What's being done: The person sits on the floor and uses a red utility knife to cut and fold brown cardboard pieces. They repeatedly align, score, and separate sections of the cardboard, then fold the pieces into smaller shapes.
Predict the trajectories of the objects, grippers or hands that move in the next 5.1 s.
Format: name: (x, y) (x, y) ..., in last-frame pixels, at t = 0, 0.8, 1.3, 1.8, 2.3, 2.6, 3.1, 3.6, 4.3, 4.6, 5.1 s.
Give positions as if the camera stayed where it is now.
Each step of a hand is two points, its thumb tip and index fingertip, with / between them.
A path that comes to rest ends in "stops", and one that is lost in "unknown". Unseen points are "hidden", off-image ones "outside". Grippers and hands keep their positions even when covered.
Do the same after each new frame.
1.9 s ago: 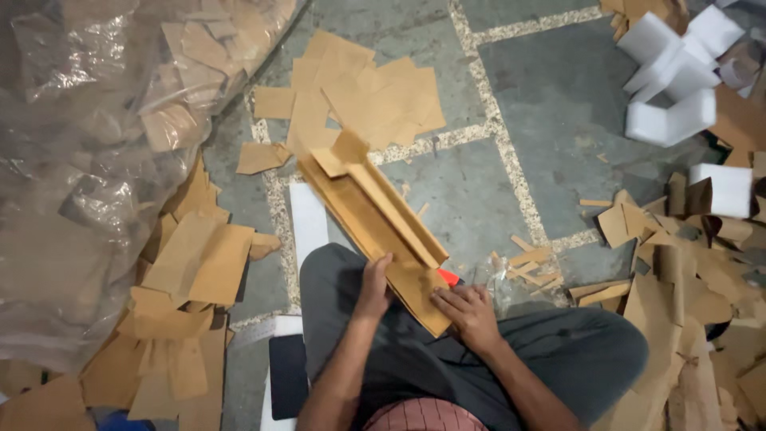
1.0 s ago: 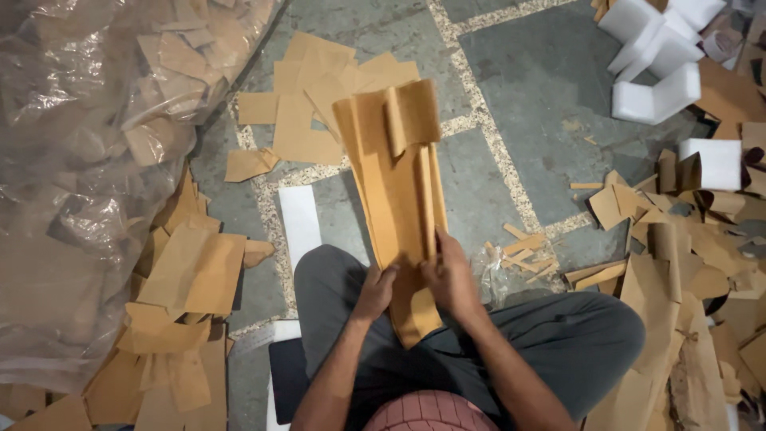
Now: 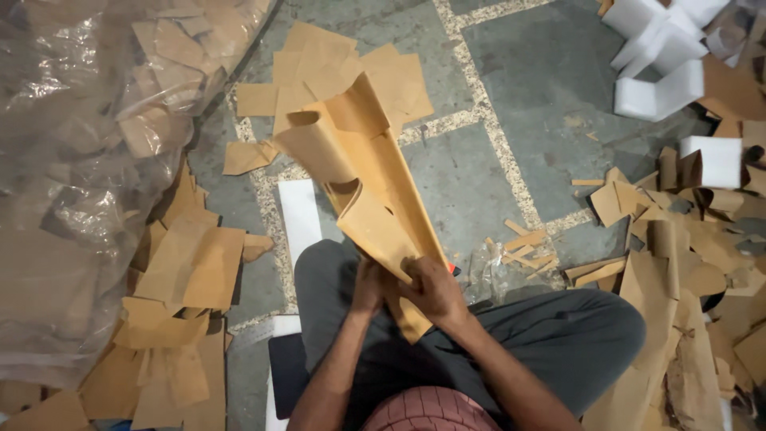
stack of long brown cardboard sheets: (371, 206) (404, 214) (406, 206) (420, 216) (426, 225) (423, 225) (429, 222) (431, 217) (420, 257) (421, 279) (412, 287)
left hand: (382, 262)/(389, 253) (386, 268)/(394, 254) (386, 263)/(393, 253) (394, 266)/(408, 260) (397, 274)/(405, 259) (400, 269)/(406, 251) (396, 258)/(404, 249) (399, 255)/(407, 248) (350, 238)/(366, 231) (350, 244)/(361, 242) (349, 241)/(366, 238)
right hand: (402, 285)/(408, 269) (455, 245)/(437, 244) (449, 247)/(448, 237) (458, 250)/(453, 233) (460, 262)/(451, 244) (454, 256)/(453, 240) (465, 261)/(461, 244) (455, 261)/(455, 236) (526, 243)/(525, 212) (503, 277)/(497, 270) (494, 303)/(488, 285)

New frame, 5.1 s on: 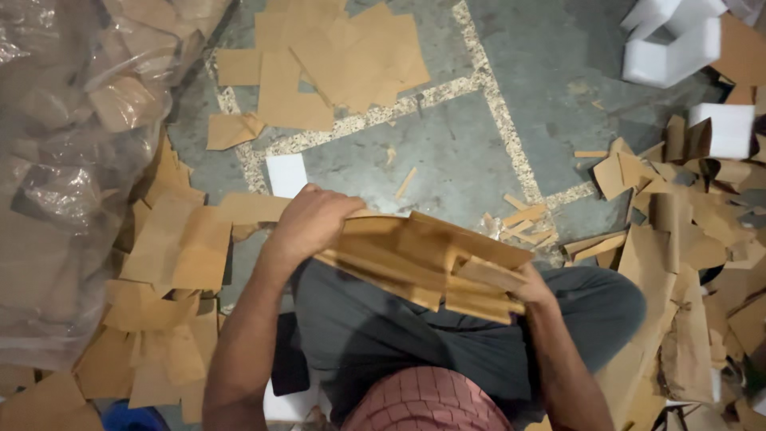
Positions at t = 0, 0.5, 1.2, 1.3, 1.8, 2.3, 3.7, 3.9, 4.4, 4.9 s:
stack of long brown cardboard sheets: (407, 257) (408, 256) (379, 272) (379, 272) (384, 184) (400, 172) (423, 177) (420, 181) (387, 163) (359, 218)
left hand: (342, 211)/(360, 208) (346, 218)/(358, 215) (354, 242)/(364, 232) (343, 246)/(358, 227) (380, 228)/(376, 213) (385, 230)/(391, 225) (392, 226)/(374, 209) (380, 220)/(362, 187) (382, 217)/(377, 202) (422, 249)/(421, 230)
right hand: (488, 274)/(484, 255) (494, 255)/(493, 247) (417, 257)/(406, 241) (412, 252)/(405, 244) (439, 230)/(441, 236) (443, 245)/(436, 240) (455, 235)/(453, 239) (456, 234)/(450, 229) (444, 223)/(442, 228) (408, 251)/(405, 218)

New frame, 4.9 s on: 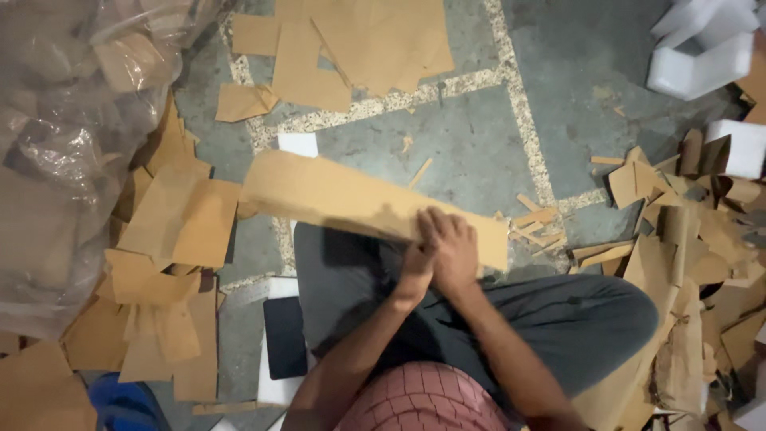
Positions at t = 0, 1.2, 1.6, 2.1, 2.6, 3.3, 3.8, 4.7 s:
stack of long brown cardboard sheets: (373, 208) (466, 130) (452, 151) (447, 147) (443, 147) (436, 150) (451, 149) (436, 149)
left hand: (436, 244)/(434, 224) (428, 150)/(419, 156) (409, 150)/(410, 145) (412, 131)/(411, 135) (404, 130)/(406, 128) (368, 176)/(366, 158) (389, 175)/(389, 167) (381, 143)/(382, 123)
right hand: (423, 245)/(423, 212) (462, 174)/(470, 168) (442, 187)/(449, 182) (433, 180)/(436, 190) (411, 155)/(428, 129) (409, 153)/(423, 128) (412, 154)/(427, 129) (401, 159)/(415, 130)

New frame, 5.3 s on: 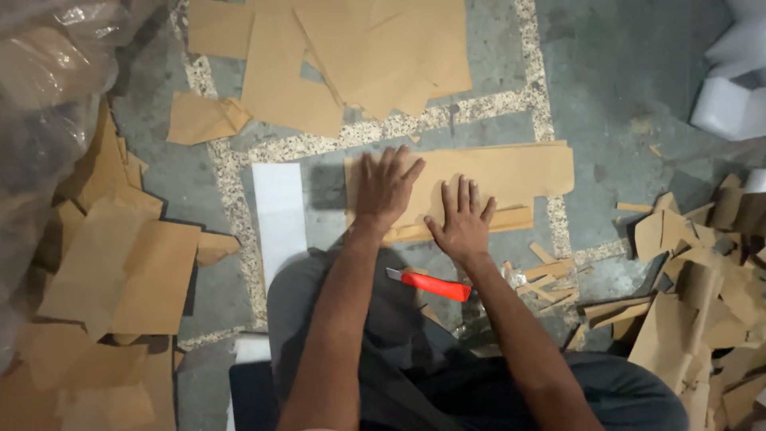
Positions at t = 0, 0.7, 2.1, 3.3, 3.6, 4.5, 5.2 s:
stack of long brown cardboard sheets: (457, 189) (456, 189) (457, 193) (464, 207) stops
left hand: (410, 179)/(420, 161) (428, 205)/(423, 167) (379, 195)/(342, 182) (370, 193)/(342, 176) (366, 191)/(346, 176) (362, 187)/(353, 179) (364, 184)/(358, 180)
right hand: (426, 218)/(447, 182) (438, 209)/(452, 181) (536, 171)/(579, 164) (560, 185)/(567, 184) (558, 184)/(574, 179) (567, 190)/(579, 181) (519, 189)/(548, 172)

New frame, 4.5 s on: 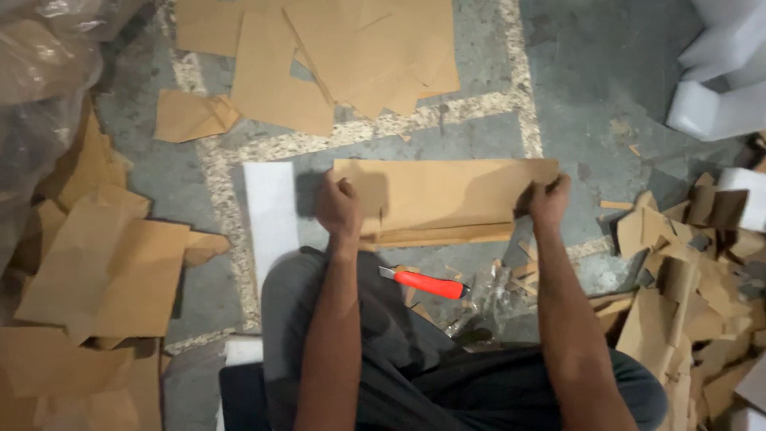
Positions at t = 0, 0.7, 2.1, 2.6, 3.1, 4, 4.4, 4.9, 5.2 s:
red utility knife: (425, 283) (425, 283) (425, 283) (425, 283) (425, 283) (459, 269) (444, 201) (432, 184) (432, 191)
left hand: (345, 180)/(335, 171) (347, 176)/(341, 172) (348, 220)/(327, 194) (393, 210)/(398, 184) (414, 196)/(412, 167) (406, 204)/(412, 170) (413, 191)/(415, 169) (416, 194)/(416, 171) (412, 199)/(416, 173)
right hand: (542, 183)/(554, 175) (498, 182)/(525, 166) (414, 197)/(427, 166) (413, 199)/(425, 169) (416, 193)/(424, 162) (460, 289)/(468, 262) (445, 222)/(456, 196) (428, 214)/(436, 178) (436, 222)/(437, 184)

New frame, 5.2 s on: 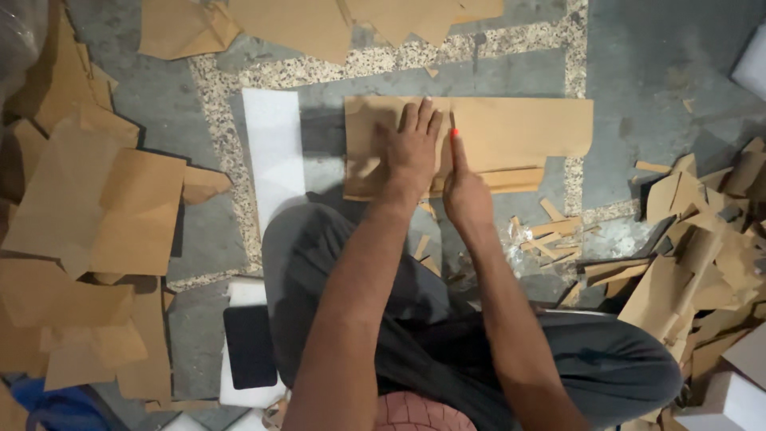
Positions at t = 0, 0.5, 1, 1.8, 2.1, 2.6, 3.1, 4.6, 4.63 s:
red utility knife: (455, 139) (453, 167) (453, 175) (452, 130) (453, 136) (454, 175) (451, 128) (488, 186) (487, 186)
left hand: (428, 143)/(435, 114) (428, 144)/(436, 114) (427, 141)/(435, 111) (428, 143)/(436, 111) (427, 146)/(436, 111) (429, 137)/(435, 109) (428, 144)/(435, 110) (437, 132)/(437, 108) (437, 130)/(438, 109)
right hand: (453, 174)/(460, 130) (451, 199)/(460, 159) (452, 208)/(461, 169) (451, 158)/(459, 119) (453, 166)/(460, 127) (455, 205)/(462, 165) (449, 155)/(458, 116) (478, 184)/(482, 178) (479, 183)/(485, 177)

